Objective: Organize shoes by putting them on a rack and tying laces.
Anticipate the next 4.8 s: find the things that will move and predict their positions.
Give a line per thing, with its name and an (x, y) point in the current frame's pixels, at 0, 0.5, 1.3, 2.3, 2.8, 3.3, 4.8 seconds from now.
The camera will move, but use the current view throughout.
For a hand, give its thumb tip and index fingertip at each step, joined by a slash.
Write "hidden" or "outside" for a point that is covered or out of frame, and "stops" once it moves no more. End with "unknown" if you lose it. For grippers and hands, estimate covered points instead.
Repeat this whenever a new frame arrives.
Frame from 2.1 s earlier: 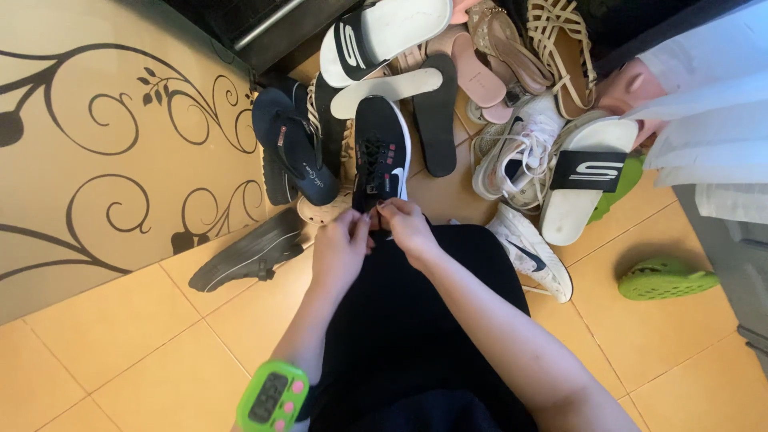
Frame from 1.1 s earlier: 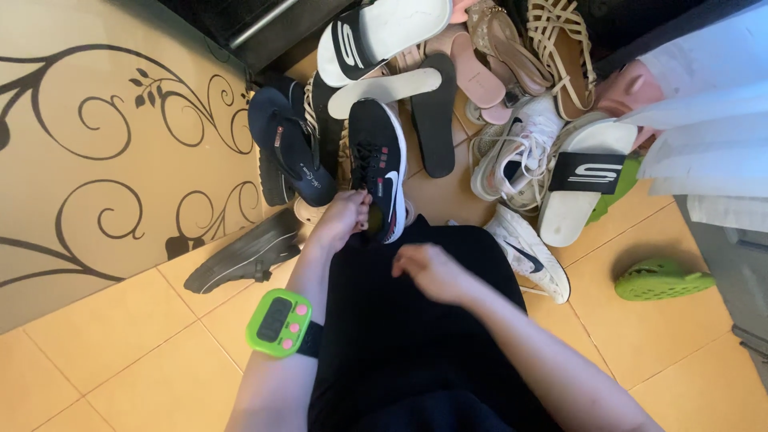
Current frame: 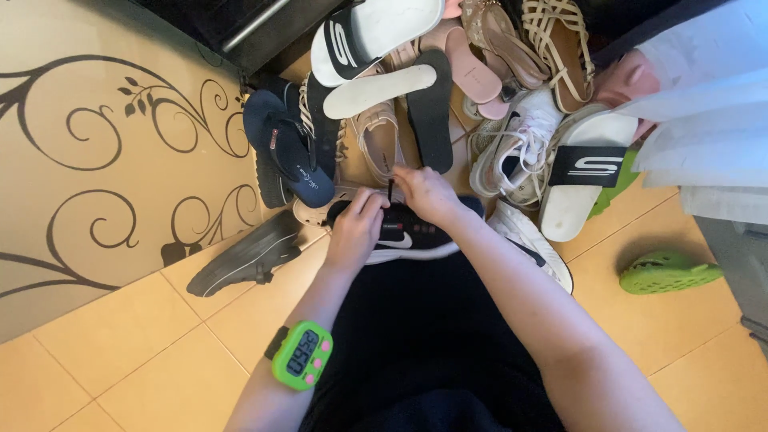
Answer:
left hand: (380, 210)/(382, 202) (393, 213)/(394, 195) (389, 200)/(384, 188) (400, 214)/(398, 205) (391, 219)/(397, 193) (398, 209)/(405, 188) (402, 214)/(401, 203)
right hand: (397, 179)/(394, 175) (396, 190)/(395, 188) (399, 209)/(397, 203) (407, 203)/(409, 202) (403, 199)/(404, 195) (409, 200)/(412, 193) (415, 198)/(420, 192)

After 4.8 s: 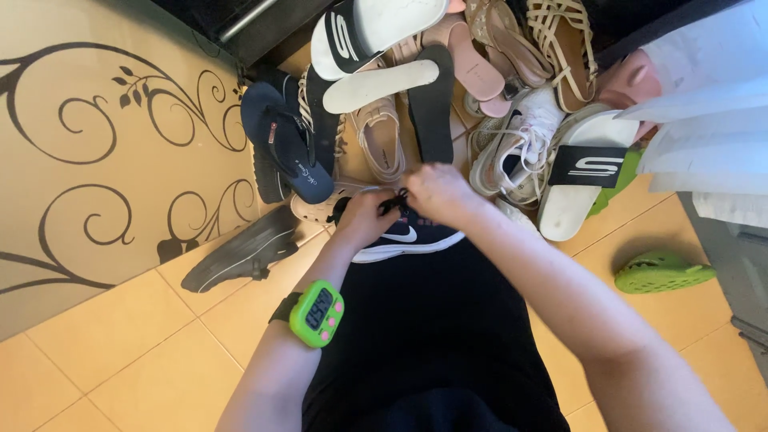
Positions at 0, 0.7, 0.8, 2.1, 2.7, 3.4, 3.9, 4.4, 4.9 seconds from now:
white Nike sneaker: (520, 143) (520, 143) (520, 143) (520, 143) (520, 143) (520, 143) (520, 143) (520, 143) (496, 145)
left hand: (399, 212)/(398, 202) (391, 209)/(392, 193) (378, 211)/(375, 186) unknown
right hand: (412, 196)/(416, 190) (415, 190)/(404, 176) (409, 210)/(396, 179) unknown

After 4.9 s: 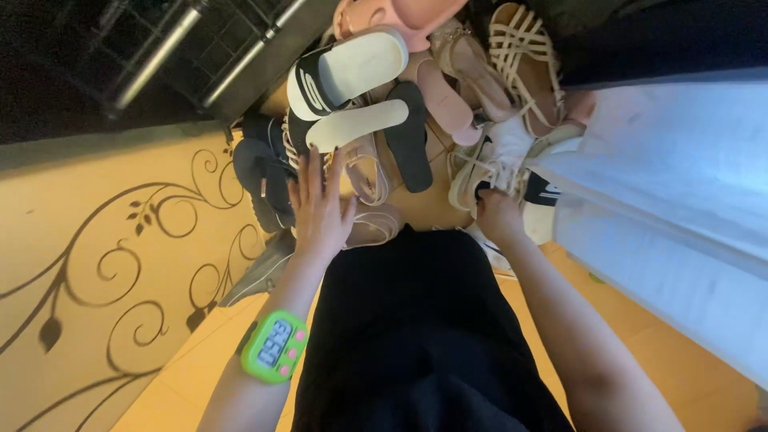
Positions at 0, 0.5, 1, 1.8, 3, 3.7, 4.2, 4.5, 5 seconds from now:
white Nike sneaker: (494, 163) (458, 217) (355, 169) (331, 162) (306, 179) (344, 149) (338, 141) (344, 144) (358, 146)
left hand: (357, 198)/(340, 149) (338, 204)/(308, 163) (351, 228)/(327, 181) (325, 204)/(305, 173) (302, 233)/(291, 236) (314, 239)/(320, 235) (324, 247)/(326, 265) (342, 251)/(340, 265) (360, 180)/(371, 186)
right hand: (479, 203)/(481, 199) (465, 254)/(460, 230) (375, 248)/(363, 227) (366, 190)/(367, 188) (386, 208)/(381, 197) (393, 110)/(396, 94) (398, 123)/(414, 126) (355, 185)/(339, 197) (360, 221)/(364, 196)

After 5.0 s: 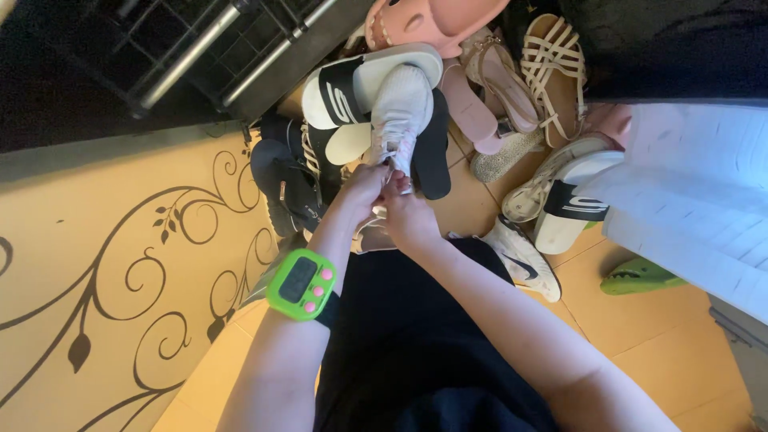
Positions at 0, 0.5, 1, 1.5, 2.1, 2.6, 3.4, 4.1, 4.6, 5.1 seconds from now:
white Nike sneaker: (397, 130) (393, 140) (385, 130) (382, 134) (376, 152) (370, 144) (377, 150) (369, 148) stops
left hand: (389, 163)/(399, 169) (380, 168)/(382, 177) (371, 162)/(374, 173) (361, 168)/(360, 173) (354, 190)/(354, 190) (357, 144)/(369, 133) (361, 147)/(374, 138) (358, 157)/(353, 139) (344, 159)/(336, 133) (359, 163)/(352, 137)
right hand: (389, 206)/(394, 180) (421, 198)/(423, 204) (440, 174)/(432, 156) (387, 207)/(390, 195) (384, 175)/(381, 174) (386, 124)/(385, 121) (373, 110)/(368, 107) (364, 153)/(364, 145) (348, 161)/(349, 150) (360, 144)/(358, 137)

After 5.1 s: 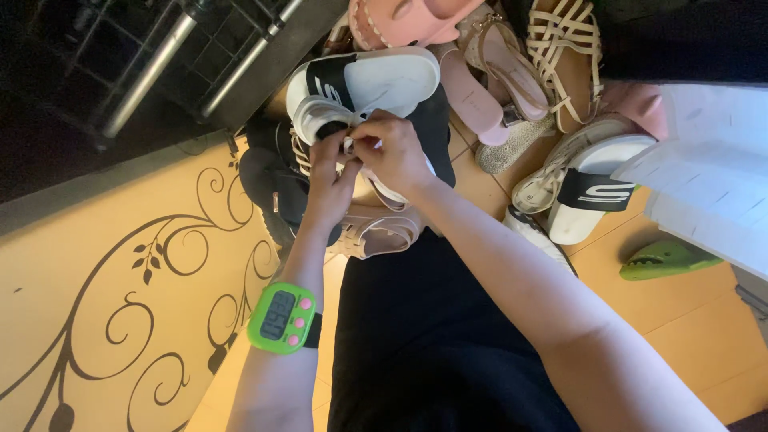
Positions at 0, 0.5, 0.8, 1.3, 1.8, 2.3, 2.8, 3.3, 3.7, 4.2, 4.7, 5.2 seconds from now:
white Nike sneaker: (364, 149) (364, 155) (363, 155) (362, 154) (365, 155) (375, 161) (375, 160) (369, 155) (369, 158) (384, 135) stops
left hand: (357, 162)/(347, 133) (357, 158)/(354, 140) (354, 163)/(351, 150) (347, 167)/(344, 150) (332, 175)/(335, 164) (335, 168)/(333, 157) (339, 166)/(338, 158) (339, 166)/(337, 159) (353, 181)/(348, 162) (390, 156)/(395, 150) (380, 151)/(374, 149) (384, 141)/(377, 138)
right hand: (357, 143)/(354, 135) (356, 148)/(355, 142) (351, 155)/(353, 157) (340, 157)/(346, 155) (346, 184)/(350, 181) (332, 206)/(332, 201) (347, 187)/(346, 187) (342, 188)/(334, 188) (350, 148)/(343, 153) (396, 118)/(400, 123) (421, 155)/(395, 130) (419, 149)/(427, 129)

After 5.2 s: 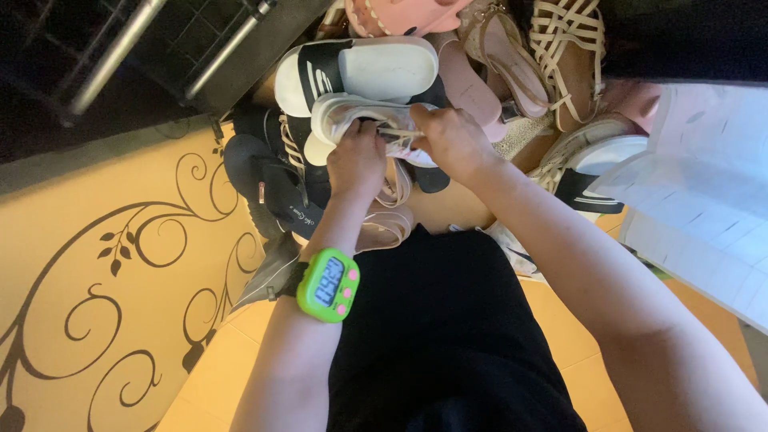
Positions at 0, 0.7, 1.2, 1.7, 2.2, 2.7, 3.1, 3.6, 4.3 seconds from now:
white Nike sneaker: (382, 130) (380, 115) (415, 113) hidden hidden hidden hidden hidden hidden
left hand: (380, 136)/(372, 133) (355, 152)/(367, 124) (373, 154)/(361, 135) (273, 252)/(248, 278) unknown
right hand: (415, 144)/(423, 124) (403, 133)/(399, 115) (529, 20)/outside unknown

